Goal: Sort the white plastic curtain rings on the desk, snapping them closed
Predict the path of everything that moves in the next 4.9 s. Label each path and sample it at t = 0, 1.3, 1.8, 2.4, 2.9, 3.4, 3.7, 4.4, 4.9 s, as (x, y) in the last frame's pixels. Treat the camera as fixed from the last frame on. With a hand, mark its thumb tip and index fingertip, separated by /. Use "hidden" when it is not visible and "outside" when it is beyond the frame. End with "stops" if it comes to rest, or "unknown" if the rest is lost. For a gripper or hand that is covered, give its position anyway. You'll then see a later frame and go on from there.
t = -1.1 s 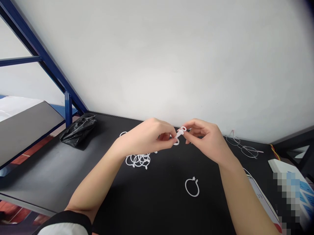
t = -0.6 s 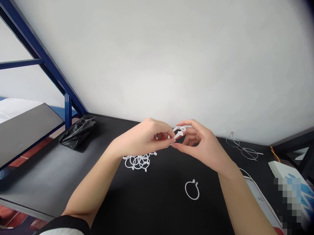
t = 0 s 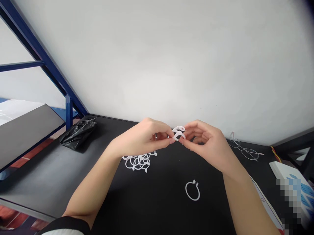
white plastic curtain ring: (179, 133) (178, 165) (178, 167) (175, 169) stops
white plastic curtain ring: (175, 133) (175, 132) (178, 133) (175, 130) (184, 143) (162, 151) (165, 152) (165, 147) (163, 145)
left hand: (173, 142)/(172, 144) (173, 141)/(170, 145) (173, 141)/(172, 147) (173, 140)/(170, 147) (207, 187)/(191, 134) (213, 184)/(181, 150) (201, 168)/(180, 149) (205, 200)/(175, 146) (199, 195)/(174, 144)
right hand: (180, 139)/(183, 134) (184, 163)/(184, 162) (177, 159)/(175, 156) (184, 138)/(182, 131) (197, 152)/(192, 150) (187, 168)/(177, 162) (186, 166)/(183, 171) (182, 162)/(187, 172) (181, 159)/(185, 169)

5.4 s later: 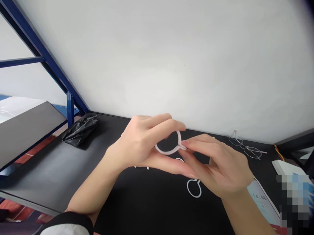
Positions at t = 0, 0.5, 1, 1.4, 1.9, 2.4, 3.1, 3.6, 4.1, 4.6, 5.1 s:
white plastic curtain ring: (180, 161) (180, 161) (180, 161) (180, 161) (172, 173) (166, 181) (155, 174) (154, 177) (149, 187) (147, 193) (147, 191)
white plastic curtain ring: (168, 140) (153, 147) stops
left hand: (204, 189)/(183, 132) (160, 107)/(164, 108) (165, 110)/(164, 117) (188, 137)/(182, 138) (210, 177)/(195, 167) (179, 176)/(172, 156) (170, 159)/(165, 156) (170, 163)/(165, 156) (161, 153)/(163, 165) (155, 155)/(161, 167) (155, 154)/(160, 167)
right hand: (183, 148)/(181, 148) (157, 144)/(157, 148) (162, 144)/(160, 145) (183, 158)/(182, 153) (176, 155)/(176, 157) (171, 160)/(172, 162) (164, 168)/(163, 165) (165, 168)/(163, 168) (164, 174)/(163, 178) (159, 178)/(160, 184) (160, 177)/(161, 185)

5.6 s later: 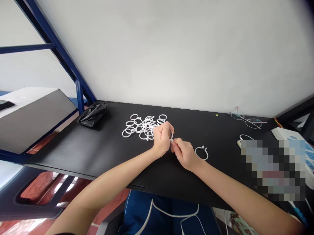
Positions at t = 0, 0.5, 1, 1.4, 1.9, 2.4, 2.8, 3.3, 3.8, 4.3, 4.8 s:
white plastic curtain ring: (202, 153) (202, 153) (201, 152) (185, 136) (182, 131) (176, 135) (172, 129) (171, 131) (170, 132) (171, 132) (173, 134)
white plastic curtain ring: (169, 134) (168, 126) (153, 114) (151, 117) (151, 119) hidden hidden hidden hidden hidden hidden
left hand: (168, 122)/(173, 135) (169, 118)/(172, 124) (158, 111)/(157, 115) (154, 116)/(153, 117) (157, 113)/(156, 115) (187, 142)/(181, 132) (182, 133)/(177, 124) (183, 136)/(178, 128) (179, 130)/(176, 130) stops
right hand: (173, 143)/(174, 151) (176, 137)/(179, 140) (200, 149)/(201, 145) (183, 136)/(188, 138) (182, 128)/(184, 132) (179, 131)/(181, 136) (178, 136)/(176, 135) (178, 136)/(175, 136) (178, 137)/(176, 138) (179, 138)/(178, 140) (178, 139)/(178, 143)

